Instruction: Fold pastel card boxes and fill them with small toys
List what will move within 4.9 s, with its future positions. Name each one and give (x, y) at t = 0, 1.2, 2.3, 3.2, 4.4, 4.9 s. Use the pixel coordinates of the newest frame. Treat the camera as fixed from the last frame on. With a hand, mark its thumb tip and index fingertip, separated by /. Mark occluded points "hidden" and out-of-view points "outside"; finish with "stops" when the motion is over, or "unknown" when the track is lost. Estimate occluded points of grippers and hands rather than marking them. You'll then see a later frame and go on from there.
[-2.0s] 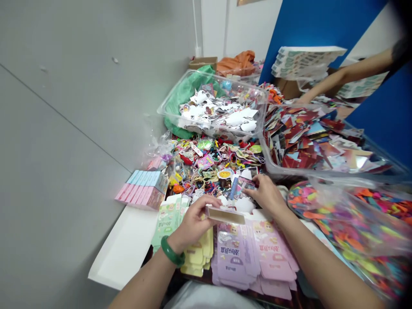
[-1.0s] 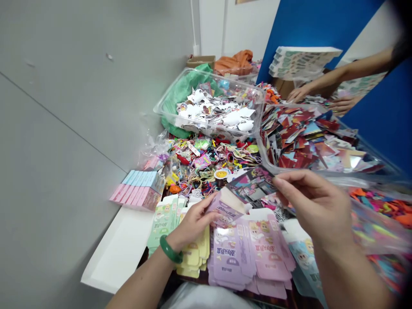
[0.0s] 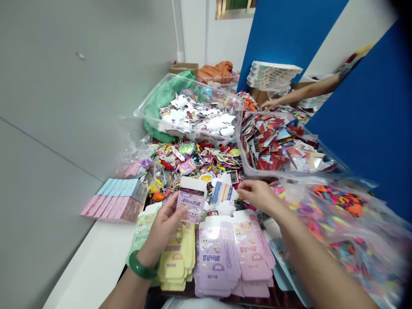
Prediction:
purple card box: (191, 203) (179, 170) (184, 167) (206, 216) (211, 213) (207, 214)
left hand: (187, 206)/(186, 191) (177, 173)/(175, 164) (181, 173)/(182, 158) (201, 222)/(204, 200) (208, 214)/(207, 199) (205, 214)/(203, 198)
right hand: (241, 188)/(241, 193) (202, 216)/(201, 219) (233, 207)/(234, 212) (230, 202)/(236, 210) (267, 189)/(257, 187) (327, 198)/(331, 202)

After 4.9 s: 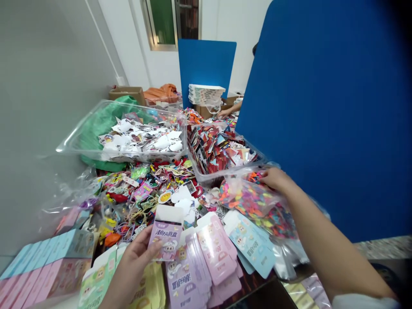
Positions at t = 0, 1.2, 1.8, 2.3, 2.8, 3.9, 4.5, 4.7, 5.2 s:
purple card box: (166, 236) (168, 236) (179, 238) (169, 243) (166, 245) (162, 264) (129, 265) (135, 258) (145, 257)
pink and yellow plastic toy: hidden hidden (180, 213) (173, 221) (171, 224) hidden (139, 252) (145, 245) (147, 245)
thin blue plastic toy: hidden hidden hidden hidden hidden hidden hidden (157, 220) (153, 229)
left hand: (162, 238)/(161, 221) (165, 238)/(163, 222) (178, 241)/(179, 222) (169, 247)/(171, 226) (164, 248)/(167, 227) (159, 270)/(166, 253) (121, 279)/(125, 255) (129, 271)/(132, 249) (141, 267)/(143, 245)
right hand: (259, 181)/(262, 183) (264, 169)/(267, 169) (178, 210)/(180, 213) (175, 217)/(172, 226) (175, 220)/(174, 220) (153, 216)/(163, 217) (154, 184)/(158, 180) (162, 203)/(168, 194) (164, 216)/(165, 210)

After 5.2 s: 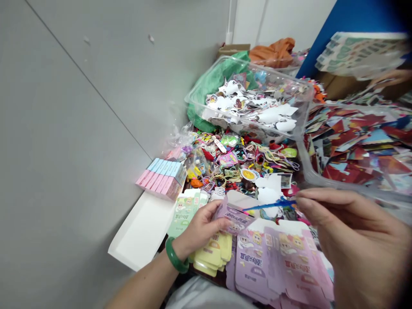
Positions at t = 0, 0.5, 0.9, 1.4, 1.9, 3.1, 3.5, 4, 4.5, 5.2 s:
purple card box: (234, 217) (232, 219) (239, 219) (221, 214) (199, 201) (222, 208) (250, 225) (272, 246) (270, 248) (268, 254)
pink and yellow plastic toy: (239, 209) (242, 212) (244, 205) (234, 204) (205, 188) hidden hidden hidden hidden hidden
thin blue plastic toy: (270, 205) (269, 212) (243, 209) hidden hidden hidden hidden hidden hidden hidden
small green oval toy: hidden hidden hidden hidden hidden (236, 199) (259, 215) hidden hidden hidden
left hand: (232, 223)/(233, 206) (230, 223)/(232, 205) (237, 226)/(238, 206) (223, 219)/(224, 206) (199, 202)/(199, 192) (222, 212)/(222, 199) (249, 228)/(247, 210) (267, 247)/(264, 225) (252, 234)/(262, 226) (265, 257)/(268, 247)
right hand: (293, 201)/(298, 195) (292, 208)/(296, 204) (256, 209)/(254, 206) (244, 217)/(236, 213) (234, 180)/(231, 182) (248, 195)/(243, 195) (272, 213)/(262, 212) (288, 238)/(275, 230) (272, 237)/(263, 231) (283, 260)/(272, 250)

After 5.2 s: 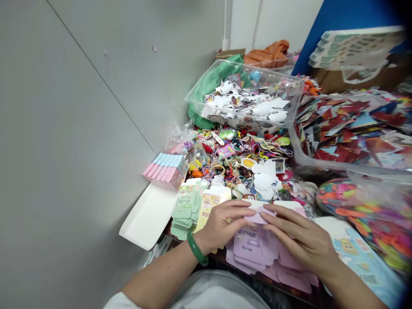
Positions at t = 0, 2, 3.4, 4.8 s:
purple card box: (255, 215) (145, 188) stops
purple card box: (248, 245) (248, 245) (251, 229) (255, 198)
left hand: (254, 221)/(258, 213) (144, 192)/(143, 186) (255, 255)/(249, 215) (271, 184)/(258, 171)
right hand: (271, 224)/(260, 214) (257, 213)/(264, 207) (264, 213)/(270, 212) (272, 173)/(265, 172)

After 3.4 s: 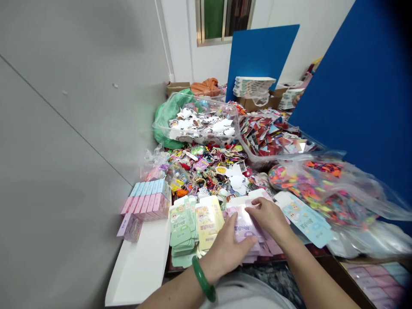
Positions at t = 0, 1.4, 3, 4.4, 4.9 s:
purple card box: (243, 223) (243, 194) (238, 195) (229, 184) (245, 187)
left hand: (256, 239)/(240, 211) (249, 181)/(235, 175) (252, 194)/(246, 192) (230, 185)/(224, 180) (238, 192)/(237, 183)
right hand: (248, 206)/(251, 204) (246, 174)/(240, 174) (245, 184)/(236, 180) (289, 137)/(292, 140) (296, 127)/(301, 123)

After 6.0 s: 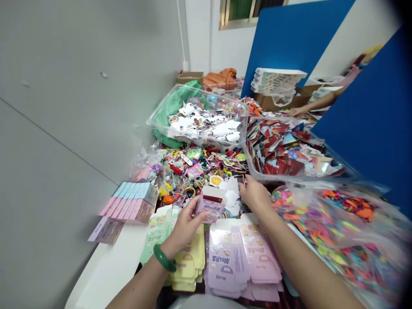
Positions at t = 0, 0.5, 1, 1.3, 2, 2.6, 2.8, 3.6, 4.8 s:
purple card box: (211, 206) (209, 206) (216, 210) (217, 214) (211, 209) (210, 209) (216, 211) stops
small dark photo card: (241, 180) (244, 172) (224, 198) hidden hidden hidden hidden hidden hidden
left hand: (209, 210)/(208, 196) (208, 210)/(207, 195) (216, 216)/(215, 196) (219, 217)/(218, 197) (212, 207)/(209, 196) (213, 209)/(209, 198) (217, 211)/(213, 200) (216, 211)/(211, 200) (217, 212)/(214, 202)
right hand: (241, 183)/(242, 178) (254, 173)/(251, 174) (236, 197)/(233, 198) (228, 198)/(226, 200) unknown

